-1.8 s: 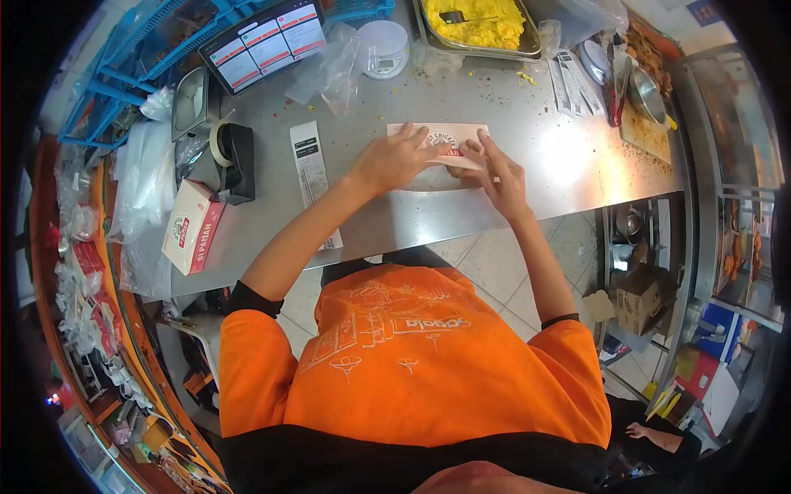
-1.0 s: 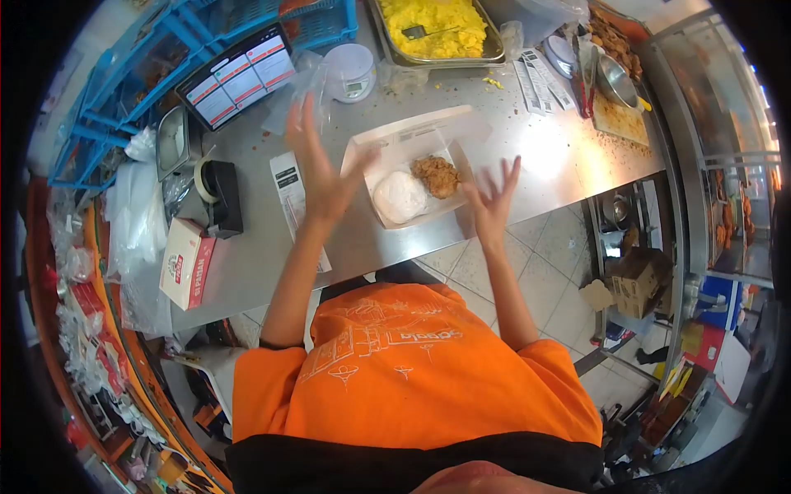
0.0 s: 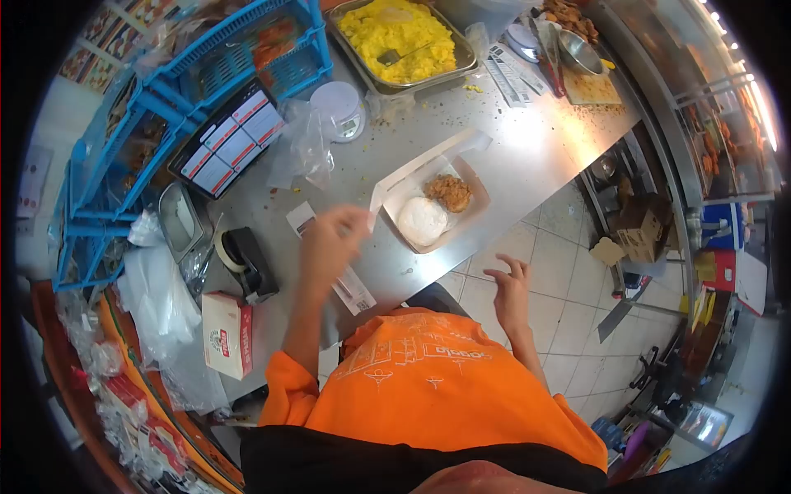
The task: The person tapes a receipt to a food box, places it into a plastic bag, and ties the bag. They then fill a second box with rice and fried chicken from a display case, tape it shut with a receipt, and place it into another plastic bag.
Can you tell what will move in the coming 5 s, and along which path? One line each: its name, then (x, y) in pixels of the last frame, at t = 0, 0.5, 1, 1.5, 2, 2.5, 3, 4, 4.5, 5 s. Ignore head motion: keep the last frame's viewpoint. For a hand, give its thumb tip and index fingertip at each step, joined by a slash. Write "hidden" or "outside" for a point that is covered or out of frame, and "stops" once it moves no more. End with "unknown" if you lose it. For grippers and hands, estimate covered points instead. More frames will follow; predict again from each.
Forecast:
cream and red food box with rice: (433, 200) (433, 200) (433, 200) (433, 200) (433, 200) (433, 200) (433, 200) (522, 126) (541, 117) (541, 117)
round fried chicken piece: (447, 193) (447, 193) (447, 193) (447, 193) (447, 193) (447, 193) (447, 193) (561, 120) (541, 168) (704, 142)
clear plastic glove: (477, 41) (477, 41) (477, 41) (532, 35) (651, 114) (662, 112) (634, 148) (636, 127) (646, 124) (708, 132)
left hand: (367, 217)/(371, 211) (374, 116)/(366, 104) (443, 100)/(427, 142) (540, 32)/(533, 33) (643, 91)/(652, 98) (658, 124)/(662, 127) (649, 177)/(651, 173) (524, 141)/(511, 129) (564, 125)/(541, 122) (667, 26)/(665, 20)
right hand: (493, 276)/(490, 269) (509, 303)/(521, 277) (583, 210)/(591, 192) (649, 185)/(652, 177) (678, 115)/(671, 100) (680, 121)/(671, 104) (651, 123)/(628, 107) (636, 110)/(626, 90) (665, 123)/(644, 101) (720, 122)/(722, 122)

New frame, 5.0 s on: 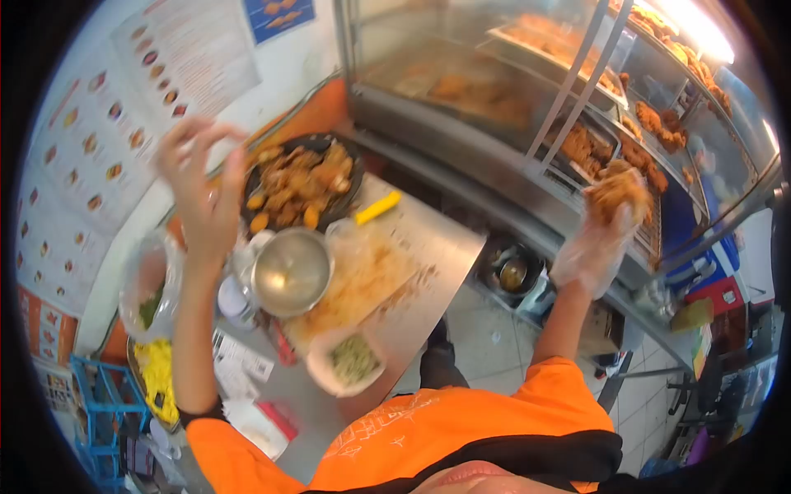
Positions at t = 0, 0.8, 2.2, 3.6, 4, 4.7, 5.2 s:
cream and red food box with rice: (262, 426) (262, 426) (262, 426) (262, 426) (262, 426) (260, 435) (250, 449)
fried chicken drumstick: hidden hidden (419, 8) (258, 455) outside (257, 474) (263, 454)
clear plastic glove: (596, 245) (635, 54) outside (238, 425) outside (212, 455) (209, 456)
sliding glass display door: (457, 74) (494, 52) (490, 202) stops
left hand: (233, 158)/(224, 144) (388, 10)/(359, 23) (286, 160)/(293, 172) outside outside (225, 473)/(210, 456) (206, 454)/(229, 454)
right hand: (623, 195)/(633, 171) (612, 29)/(609, 27) outside (241, 446)/(232, 445) outside (276, 419)/(277, 414) (284, 435)/(273, 422)

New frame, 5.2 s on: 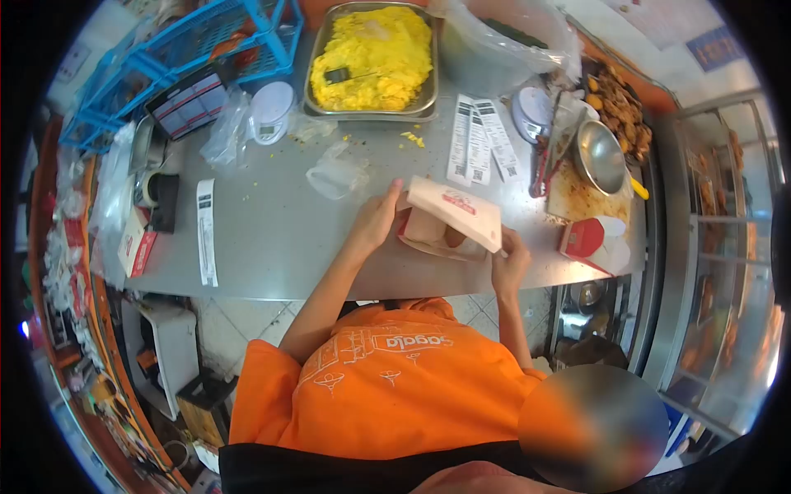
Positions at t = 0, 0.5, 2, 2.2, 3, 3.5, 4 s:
cream and red food box with rice: (450, 220) (458, 229) (115, 232) (113, 233) (119, 236) (125, 231) (125, 231)
long white receipt: (206, 232) (206, 232) (206, 232) (206, 232) (206, 232) (216, 230) (108, 251)
left hand: (395, 179)/(401, 200) (428, 214)/(434, 185) (122, 250)/(113, 245) (120, 252)/(111, 244) (110, 244)/(106, 229) (103, 243)/(94, 224) (99, 263)/(105, 258)
right hand: (494, 240)/(500, 222) (474, 245)/(493, 216) (160, 240)/(161, 238) (161, 237)/(162, 235) (145, 223)/(151, 224) (202, 176)/(201, 175) (104, 214)/(103, 208)

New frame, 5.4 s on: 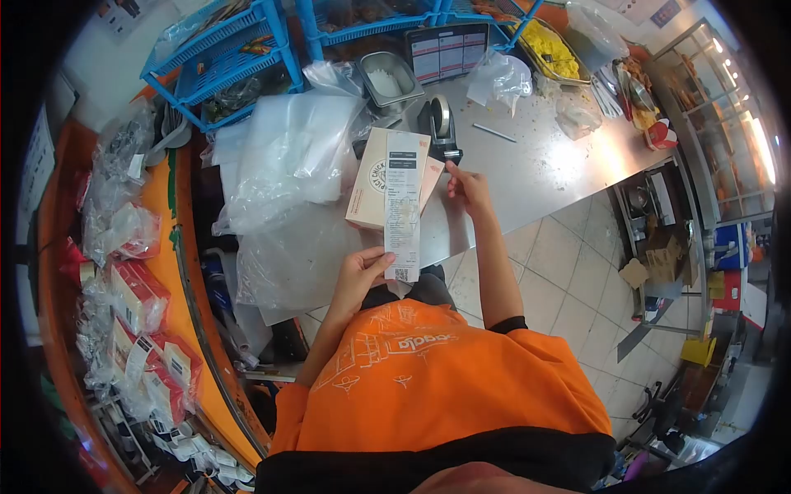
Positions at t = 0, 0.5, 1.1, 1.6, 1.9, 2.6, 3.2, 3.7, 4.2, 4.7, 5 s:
cream and red food box with rice: (387, 179) (387, 179) (387, 179) (398, 192) (396, 183) (407, 156) stops
closed cream and red food box: (429, 179) (429, 179) (429, 179) (429, 179) (434, 172) (398, 176) stops
long white receipt: (403, 207) (403, 211) (403, 209) (387, 184) (402, 186) (418, 153) stops
black tape dispenser: (441, 128) (441, 128) (441, 128) (441, 128) (441, 128) (441, 116) (449, 112) stops
clear plastic carrier bag: hidden hidden hidden hidden (285, 158) (296, 149) (274, 128) (489, 147) (537, 160) (541, 171) (546, 197)
left hand: (391, 252)/(396, 248) (391, 252)/(397, 249) (394, 249)/(368, 215) (392, 229)/(385, 151) (376, 180)/(370, 178) (282, 153)/(282, 150) (263, 70)/(265, 82) (394, 141)/(395, 137) (516, 158)/(502, 159) (461, 209)/(451, 186) (541, 246)/(526, 191)
right hand: (450, 160)/(453, 178) (442, 170)/(448, 182) (394, 276)/(400, 294) (424, 202)/(434, 195) (396, 200)/(418, 171) (444, 82)/(451, 71) (307, 108)/(288, 74) (534, 119)/(533, 104) (563, 139)/(564, 130) (583, 160)/(585, 145) (541, 129)/(533, 115)

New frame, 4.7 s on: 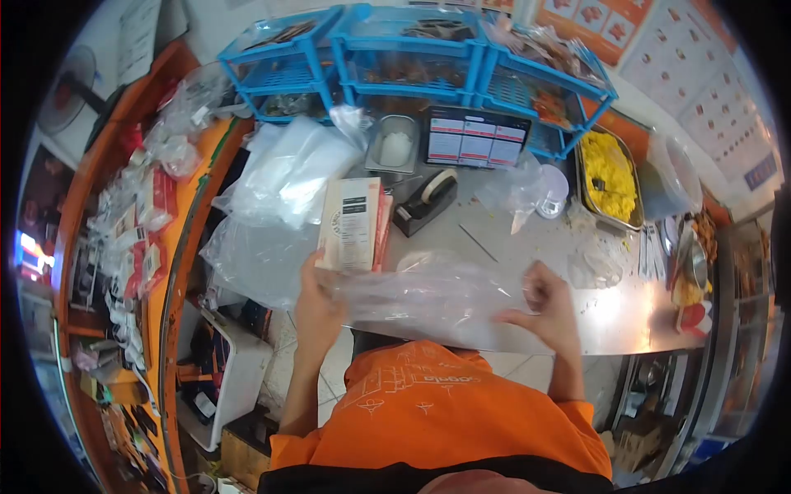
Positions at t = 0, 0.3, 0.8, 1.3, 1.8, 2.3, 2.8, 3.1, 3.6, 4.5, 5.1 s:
cream and red food box with rice: (350, 225) (350, 225) (350, 225) (353, 228) (363, 242) (453, 303) (442, 309) (434, 308) (448, 320) (418, 308) (418, 308)
closed cream and red food box: (382, 230) (382, 230) (382, 230) (369, 251) (377, 261) (453, 324) (441, 330) (429, 340) (457, 292) hidden hidden
long white receipt: (355, 226) (355, 226) (355, 226) (360, 230) (362, 256) (443, 315) (436, 319) (429, 315) (443, 327) (414, 312) (414, 312)
clear plastic carrier bag: (426, 300) (378, 324) (430, 307) (423, 302) (423, 302) (423, 335) (422, 308) (416, 304) (457, 308) (428, 298) (268, 224)
left hand: (341, 291)/(338, 267) (337, 360)/(353, 306) (391, 342)/(392, 307) (331, 259)/(345, 255) (303, 263)/(327, 259) (387, 321)/(393, 309) (376, 303)/(386, 273) (380, 306)/(371, 284) (430, 306)/(426, 267) (311, 302)/(321, 258) (258, 234)/(252, 188)
right hand: (495, 315)/(513, 299) (464, 257)/(450, 236) (477, 297)/(469, 265) (349, 187)/(368, 183) (381, 206)/(389, 193) (481, 287)/(486, 267) (465, 302)/(477, 273) (462, 298)/(474, 276) (547, 250)/(531, 254) (553, 332)/(551, 322) (355, 104)/(360, 98)

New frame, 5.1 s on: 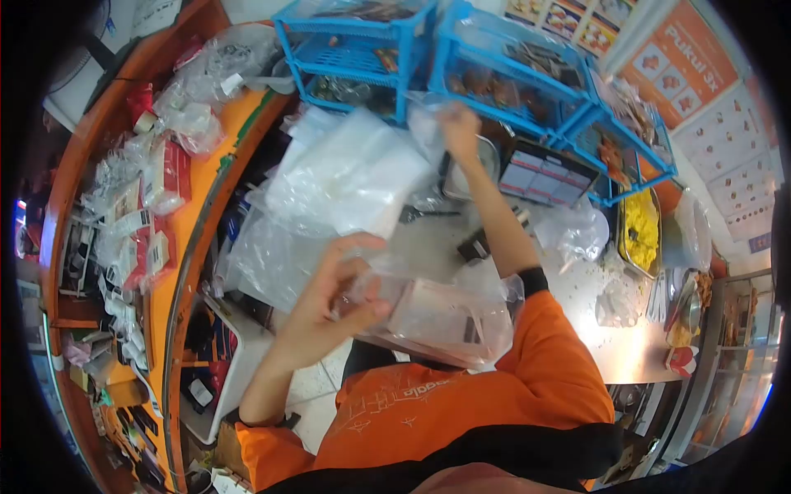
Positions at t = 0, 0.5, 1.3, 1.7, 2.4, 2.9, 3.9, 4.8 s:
cream and red food box with rice: (447, 319) (447, 319) (447, 319) (447, 319) (447, 319) (447, 319) (402, 306) (405, 265)
long white receipt: (450, 327) (450, 327) (450, 327) (450, 327) (450, 327) (438, 320) (412, 305) (414, 267)
clear plastic carrier bag: (433, 311) (390, 275) (390, 292) (417, 293) (444, 334) (448, 315) (440, 296) (426, 287)
left hand: (390, 305)/(375, 238) (378, 258)/(394, 223) (384, 280)/(414, 253) (359, 261)/(410, 193) (371, 305)/(371, 247) (447, 334)/(469, 276) (448, 300)/(443, 291) (416, 278)/(409, 267)
right hand: (439, 115)/(444, 108) (442, 133)/(456, 128) (439, 133)/(450, 135) (404, 277)/(402, 260) (518, 421)/(537, 381) (436, 328)/(442, 315) (492, 180)/(493, 174) (431, 300)/(436, 298)

